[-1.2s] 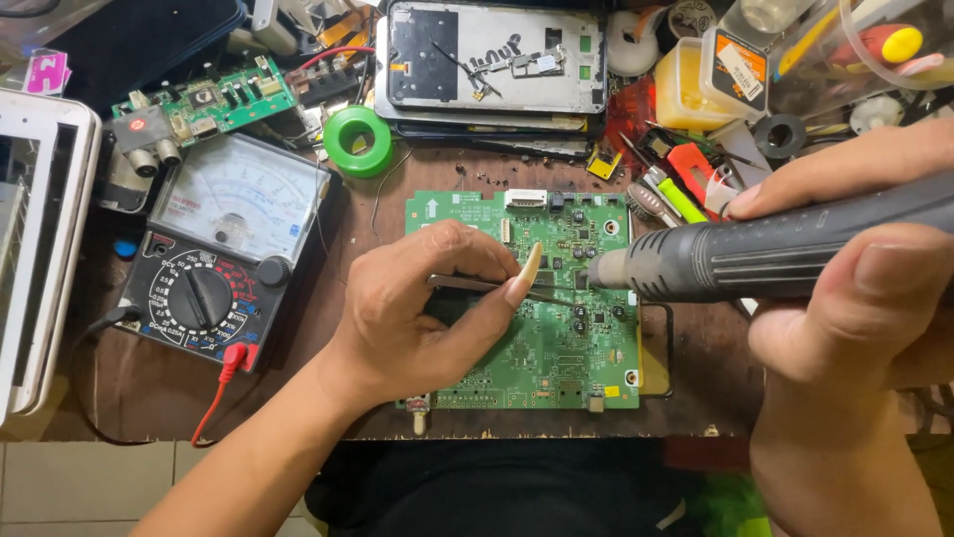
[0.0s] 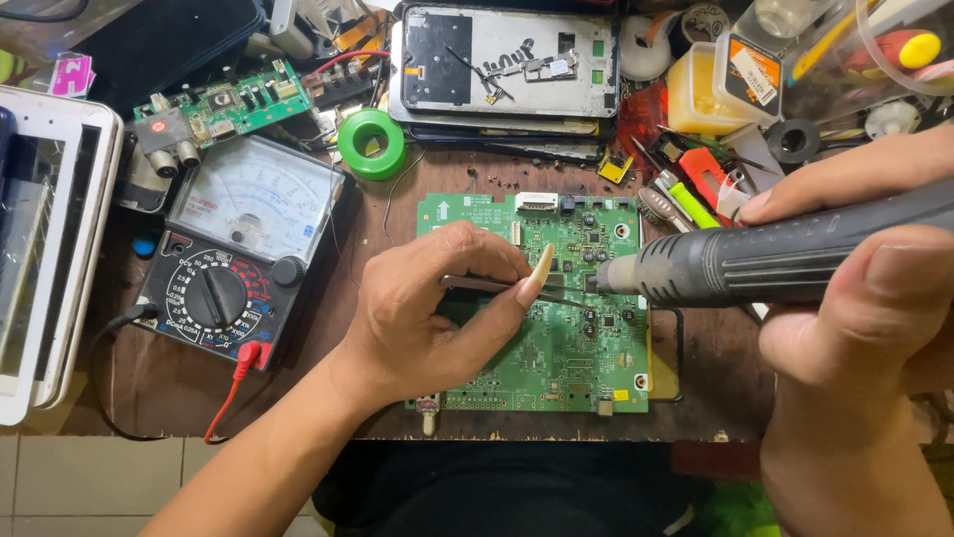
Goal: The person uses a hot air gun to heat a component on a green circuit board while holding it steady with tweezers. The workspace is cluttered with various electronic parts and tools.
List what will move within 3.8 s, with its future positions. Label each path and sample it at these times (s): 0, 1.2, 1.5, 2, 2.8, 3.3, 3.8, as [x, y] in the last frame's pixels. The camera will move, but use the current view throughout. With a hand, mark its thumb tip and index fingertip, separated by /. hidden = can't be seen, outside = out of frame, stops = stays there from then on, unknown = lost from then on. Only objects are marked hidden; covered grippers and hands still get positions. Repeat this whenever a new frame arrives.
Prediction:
black hot air gun: [812, 257] [818, 257] [821, 256] [819, 255] [817, 255] [861, 251] [924, 273]
metal tweezers: [511, 289] [513, 288] [513, 288] [513, 289] [499, 281] [496, 285] [488, 293]
left hand: [538, 277]/[519, 274] [540, 277]/[520, 278] [541, 275]/[520, 276] [541, 277]/[518, 277] [525, 266]/[504, 267] [523, 261]/[500, 260] [511, 280]/[491, 280]
right hand: [855, 231]/[741, 220] [872, 235]/[752, 223] [890, 230]/[756, 225] [874, 233]/[754, 221] [886, 224]/[744, 223] [880, 224]/[800, 262] [932, 258]/[816, 264]

